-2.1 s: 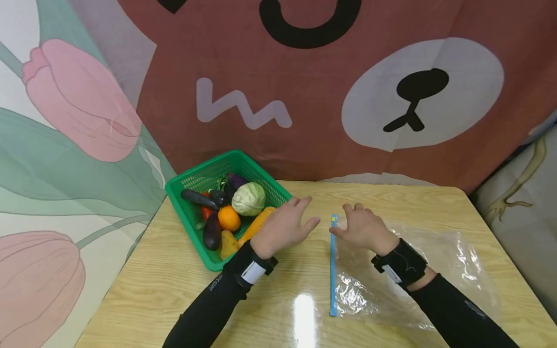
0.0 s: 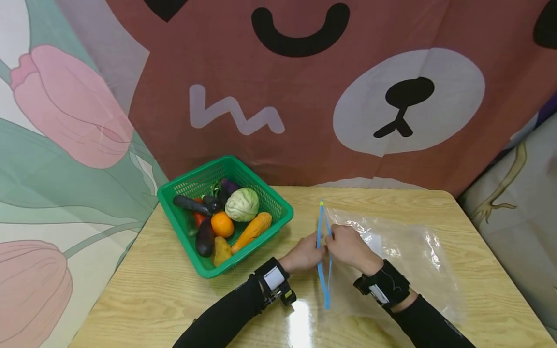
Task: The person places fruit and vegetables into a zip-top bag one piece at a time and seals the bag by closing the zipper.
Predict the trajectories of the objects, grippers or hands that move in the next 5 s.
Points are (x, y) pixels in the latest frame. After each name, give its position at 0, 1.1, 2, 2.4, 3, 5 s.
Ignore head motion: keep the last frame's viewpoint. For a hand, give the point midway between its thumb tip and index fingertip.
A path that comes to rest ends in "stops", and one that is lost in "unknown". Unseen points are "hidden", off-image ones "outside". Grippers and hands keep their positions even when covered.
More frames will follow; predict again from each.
clear zip-top bag with blue zipper: (390, 263) (359, 228) (357, 228) (360, 229) (365, 228) (368, 230)
left hand: (333, 244) (310, 203) (294, 208) (252, 204) (219, 227) unknown
right hand: (333, 239) (341, 214) stops

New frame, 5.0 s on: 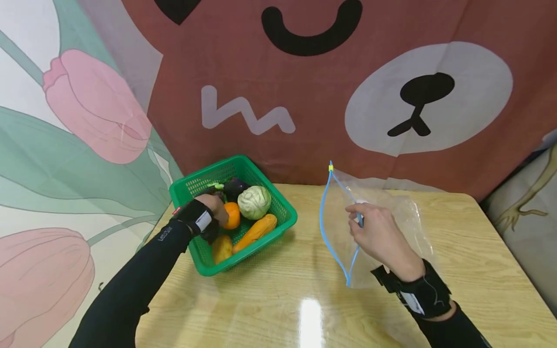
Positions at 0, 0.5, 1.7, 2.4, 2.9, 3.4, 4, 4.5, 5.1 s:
clear zip-top bag with blue zipper: (374, 232) (376, 233) (372, 236) (373, 236) (362, 231) (360, 232) stops
long purple eggplant: hidden (215, 195) (277, 185) (325, 203) (349, 238) (364, 261) (371, 260) stops
right hand: (351, 216) (352, 216) (347, 219) (354, 213) (360, 204) (361, 202) (361, 204) (363, 206) (366, 207)

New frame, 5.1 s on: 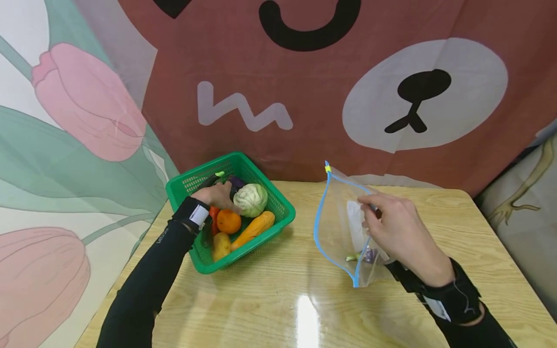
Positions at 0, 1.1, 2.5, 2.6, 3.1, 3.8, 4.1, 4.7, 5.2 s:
clear zip-top bag with blue zipper: (357, 232) (358, 232) (361, 235) (362, 235) (367, 239) (365, 237) (364, 237) (358, 239) (354, 236)
round orange: (229, 220) (230, 222) (275, 184) (291, 190) (352, 222) (362, 232) (362, 236) hidden hidden
left hand: (238, 197) (240, 222) (286, 182) (301, 188) (362, 222) (368, 235) (366, 241) (360, 211) (308, 172)

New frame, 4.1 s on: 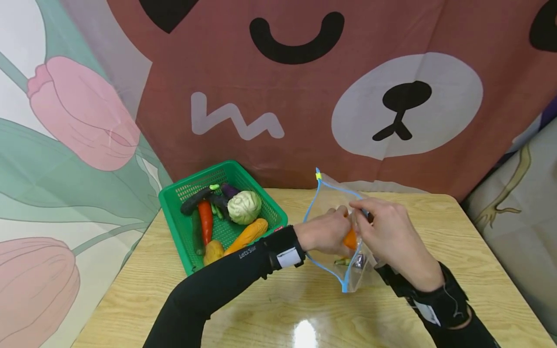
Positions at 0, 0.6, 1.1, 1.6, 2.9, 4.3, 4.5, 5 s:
pale green cabbage: (245, 207) (245, 207) (245, 207) (245, 207) (246, 207) (280, 200) (295, 208) (325, 234)
left hand: (355, 244) (347, 214) (298, 177) (268, 177) (260, 205) (291, 197) (307, 206) (337, 236)

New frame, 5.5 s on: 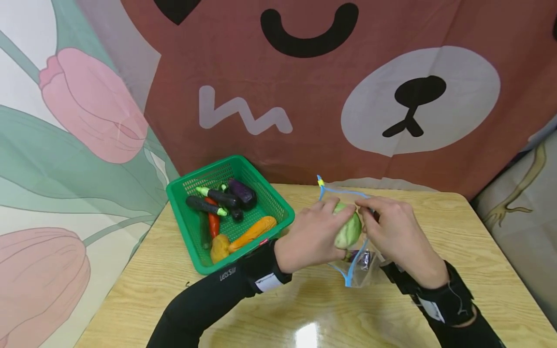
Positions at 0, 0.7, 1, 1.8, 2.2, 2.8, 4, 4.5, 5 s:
clear zip-top bag with blue zipper: (360, 244) (360, 241) (361, 241) (350, 235) (350, 237) (352, 237) (356, 238) stops
pale green cabbage: (345, 227) hidden hidden (360, 236) stops
long yellow-orange squash: (254, 233) (254, 233) (254, 233) (254, 233) (254, 233) (254, 233) hidden (247, 229) (246, 214)
left hand: (355, 233) (357, 233) (364, 230) (329, 202) (267, 178) (264, 206) unknown
right hand: (362, 204) (359, 205) (363, 203) (367, 195) (364, 199) (367, 202) stops

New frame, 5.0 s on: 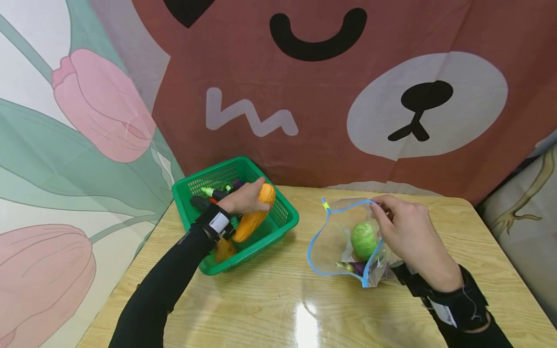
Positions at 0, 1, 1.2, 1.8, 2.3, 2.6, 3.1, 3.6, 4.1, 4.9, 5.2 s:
clear zip-top bag with blue zipper: (360, 243) (360, 243) (361, 242) (366, 246) (371, 246) (372, 245) (368, 244) (365, 246) (365, 245) (359, 247) (359, 248)
long yellow-orange squash: (256, 212) (275, 200) (285, 203) (335, 226) (352, 245) (357, 250) (367, 253) (374, 263) (375, 267) (367, 271) (367, 271)
left hand: (272, 198) (284, 183) (295, 187) (351, 225) (368, 236) (373, 246) (372, 252) (382, 269) (374, 280) (320, 189) (294, 166)

